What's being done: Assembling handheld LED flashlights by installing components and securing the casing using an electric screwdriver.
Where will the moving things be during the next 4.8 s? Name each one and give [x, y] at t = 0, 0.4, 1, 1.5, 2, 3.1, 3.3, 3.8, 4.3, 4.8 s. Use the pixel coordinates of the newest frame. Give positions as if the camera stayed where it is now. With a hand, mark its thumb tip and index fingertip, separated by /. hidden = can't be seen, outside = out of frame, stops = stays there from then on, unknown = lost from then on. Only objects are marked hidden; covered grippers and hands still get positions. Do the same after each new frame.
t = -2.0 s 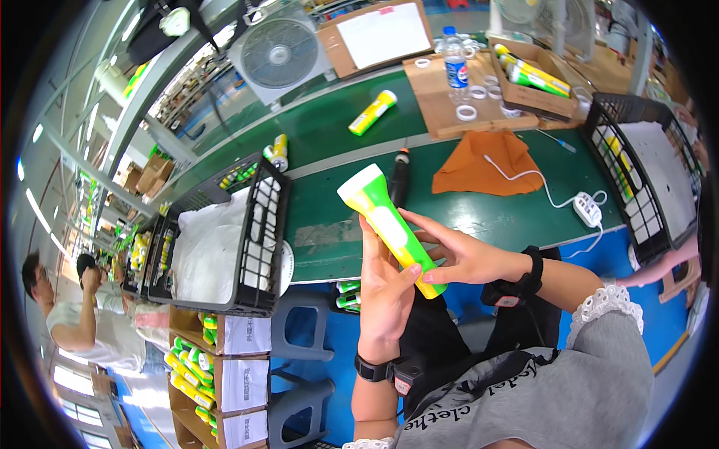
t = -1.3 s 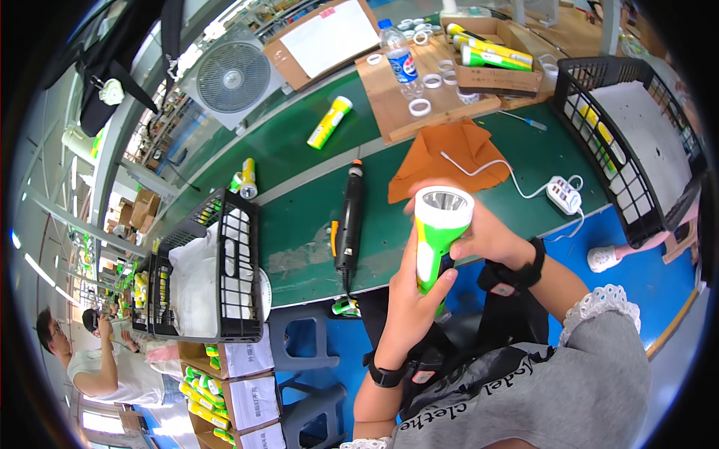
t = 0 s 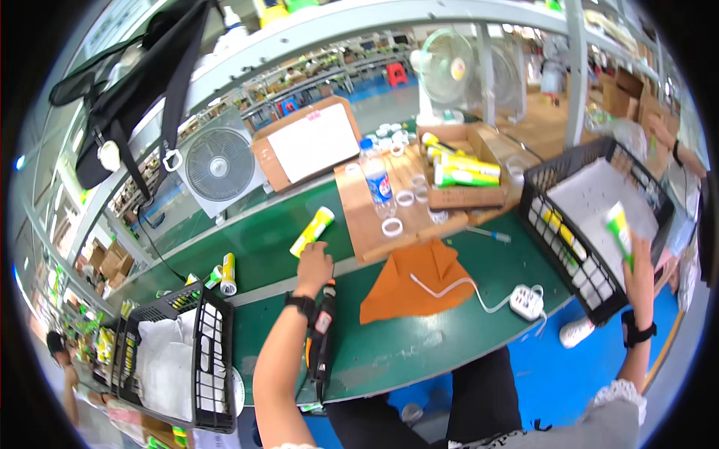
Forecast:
green and yellow flashlight: [620, 233] [604, 284] hidden hidden hidden hidden hidden hidden hidden hidden
green and yellow flashlight: [312, 231] [328, 227] [398, 273] [391, 292] [380, 284] [405, 279] [404, 279] [409, 283] [379, 278] [382, 280]
left hand: [328, 256]/[325, 245] [336, 243]/[320, 235] [395, 267]/[395, 251] [390, 272]/[391, 275] [368, 261]/[376, 262] [418, 281]/[389, 254] [423, 286]/[388, 253] [425, 288]/[399, 257] [360, 270]/[384, 264] [371, 270]/[387, 261]
right hand: [630, 263]/[636, 234] [614, 282]/[607, 281] [409, 300]/[398, 267] [414, 327]/[407, 305] [421, 312]/[408, 307] [428, 260]/[423, 254] [424, 265]/[416, 259] [426, 266]/[427, 265] [426, 276]/[419, 274] [412, 318]/[396, 307]

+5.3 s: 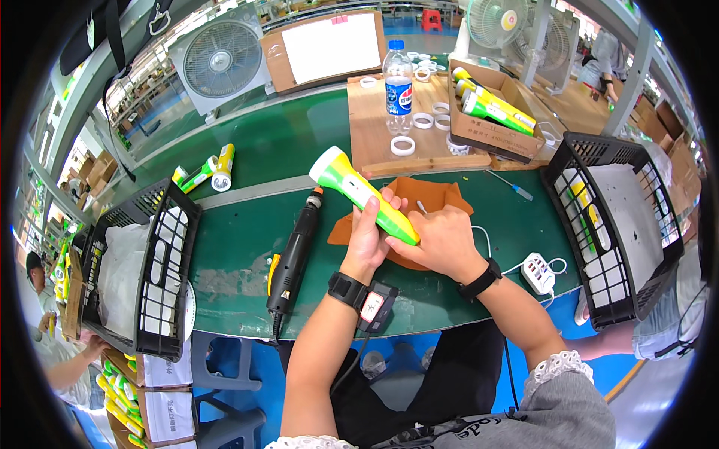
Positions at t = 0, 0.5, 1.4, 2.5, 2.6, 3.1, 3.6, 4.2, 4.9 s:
green and yellow flashlight: [366, 196] [374, 181] [546, 200] [649, 220] [653, 234] stops
green and yellow flashlight: [224, 166] [224, 166] [224, 166] [224, 166] [224, 166] [249, 162] [393, 168] [380, 202] [379, 209]
left hand: [372, 195]/[372, 174] [350, 181]/[374, 160] [375, 191]/[387, 189] [235, 188]/[216, 175] [257, 177]/[239, 164] [283, 150]/[269, 144] [361, 132]/[394, 138] [381, 185]/[385, 188] [367, 180]/[389, 190]
right hand: [391, 244]/[419, 227] [406, 224]/[403, 186] [499, 217]/[530, 184] [624, 243]/[619, 238] [635, 235]/[632, 221] [444, 253]/[433, 235] [405, 224]/[413, 169] [399, 258]/[394, 217] [416, 271]/[405, 262]

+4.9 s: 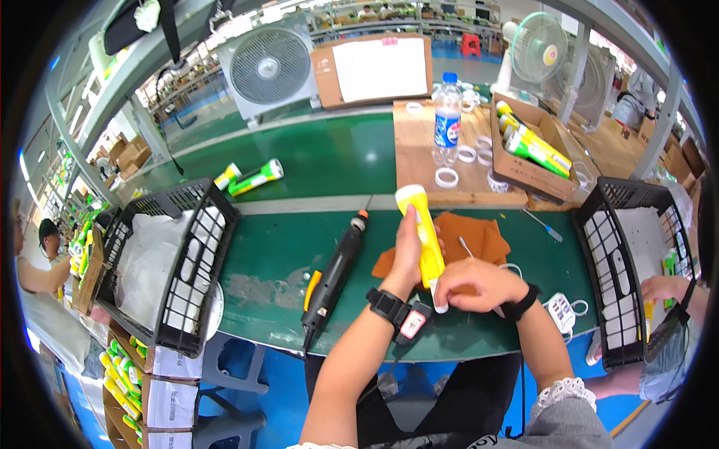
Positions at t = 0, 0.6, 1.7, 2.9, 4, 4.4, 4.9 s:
green and yellow flashlight: [424, 238] [418, 228] [445, 234] [425, 233] [458, 254] stops
orange cloth: [458, 247] [458, 247] [458, 247] [458, 247] [480, 263] [484, 263] [488, 265]
white charging cable: [515, 267] hidden [505, 256] [531, 240] [544, 251] stops
left hand: [410, 206]/[429, 218] [406, 201]/[417, 200] [442, 219]/[442, 210] [427, 212]/[424, 212] [463, 241]/[462, 215] [464, 247]/[464, 219] [467, 251]/[465, 223]
right hand: [450, 300]/[442, 290] [442, 292]/[447, 247] [462, 227]/[458, 214] [510, 207]/[509, 200] [482, 221]/[476, 205] [482, 220]/[481, 211] [487, 227]/[483, 213]

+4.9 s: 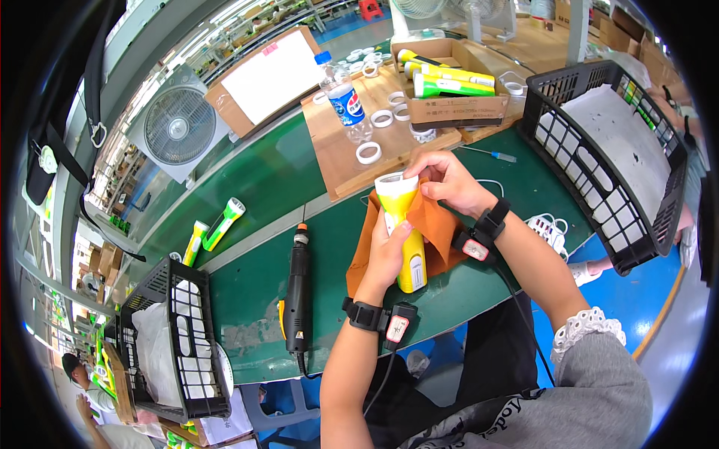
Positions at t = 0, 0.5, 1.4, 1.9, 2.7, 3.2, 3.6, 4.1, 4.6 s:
green and yellow flashlight: [403, 232] [385, 226] [349, 217] [359, 198] [378, 230] [396, 235] [394, 239] [396, 238] [404, 243]
orange cloth: [430, 232] [433, 198] [428, 191] [428, 191] [428, 191] [439, 201] [430, 206] [430, 208] [431, 216]
left hand: [409, 224]/[400, 193] [368, 206]/[391, 197] [313, 208]/[338, 184] [353, 203]/[351, 185] [350, 201]/[362, 190] [384, 207]/[387, 200] [385, 210]/[387, 207] [389, 209]/[386, 206] [402, 216]/[390, 210]
right hand: [416, 191]/[408, 179] [428, 171]/[409, 155] [393, 257]/[362, 221] [388, 246]/[389, 207] [387, 230]/[388, 231] [421, 202]/[418, 187] [405, 193]/[402, 186] [398, 192]/[394, 190] [411, 193]/[401, 181]

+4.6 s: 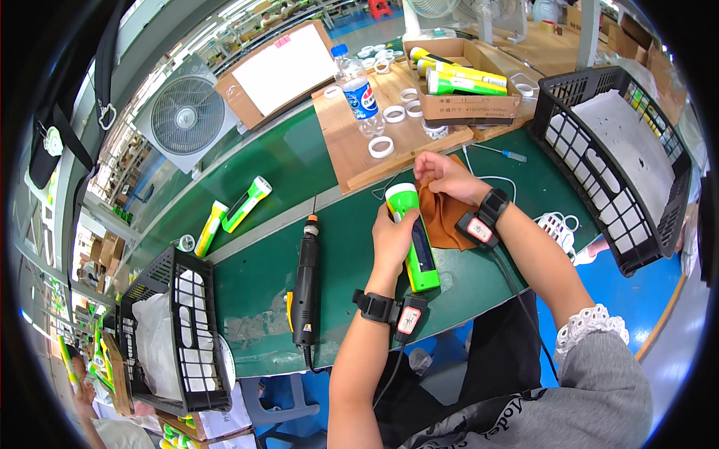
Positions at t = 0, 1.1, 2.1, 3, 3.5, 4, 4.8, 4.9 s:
green and yellow flashlight: [415, 238] [414, 241] [413, 238] [361, 210] [369, 188] [605, 194] [644, 189] [644, 189]
green and yellow flashlight: [246, 203] [246, 203] [246, 203] [246, 203] [246, 203] [261, 189] [305, 156] [312, 161]
left hand: [414, 211]/[401, 205] [412, 211]/[402, 205] [411, 207]/[409, 202] [333, 200]/[360, 175] [359, 197]/[337, 175] [277, 179]/[272, 157] [311, 138]/[331, 136] [320, 142]/[339, 141]
right hand: [424, 189]/[414, 177] [411, 192]/[397, 191] [414, 195]/[402, 193] [386, 259]/[391, 211] [407, 189]/[385, 221] [547, 199]/[566, 157] [563, 231]/[550, 205] [539, 236]/[525, 211]

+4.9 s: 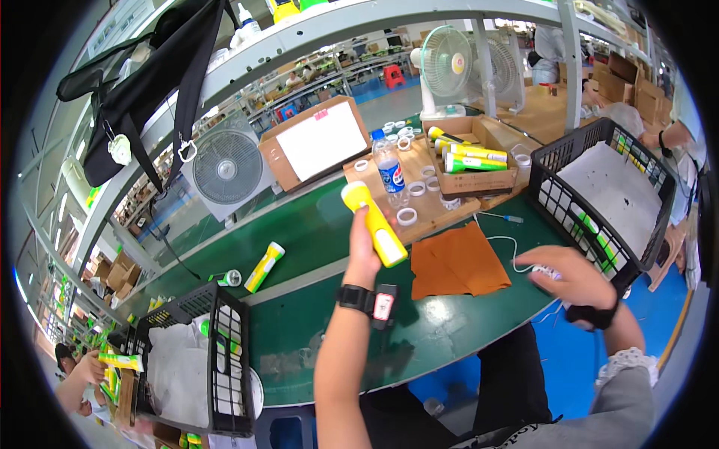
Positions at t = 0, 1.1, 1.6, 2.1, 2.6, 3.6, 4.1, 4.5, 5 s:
green and yellow flashlight: [374, 224] [415, 276] [406, 271] [428, 272] [428, 264] [432, 266] [404, 264] stops
white charging cable: [512, 239] [512, 239] [512, 239] [525, 241] [508, 238] [501, 263] stops
left hand: [369, 210]/[382, 210] [402, 256]/[414, 261] [390, 251]/[401, 252] [422, 252]/[424, 254] [442, 264]/[419, 247] [451, 275]/[420, 247] [413, 257]/[407, 253] [379, 262]/[405, 256] [390, 264]/[399, 248]
right hand: [536, 277]/[525, 260] [443, 316]/[447, 321] [451, 310]/[436, 277] [487, 222]/[484, 214] [476, 218]/[471, 211] [457, 252]/[451, 248] [458, 244]/[452, 237] [447, 308]/[422, 263] [435, 291]/[437, 266]

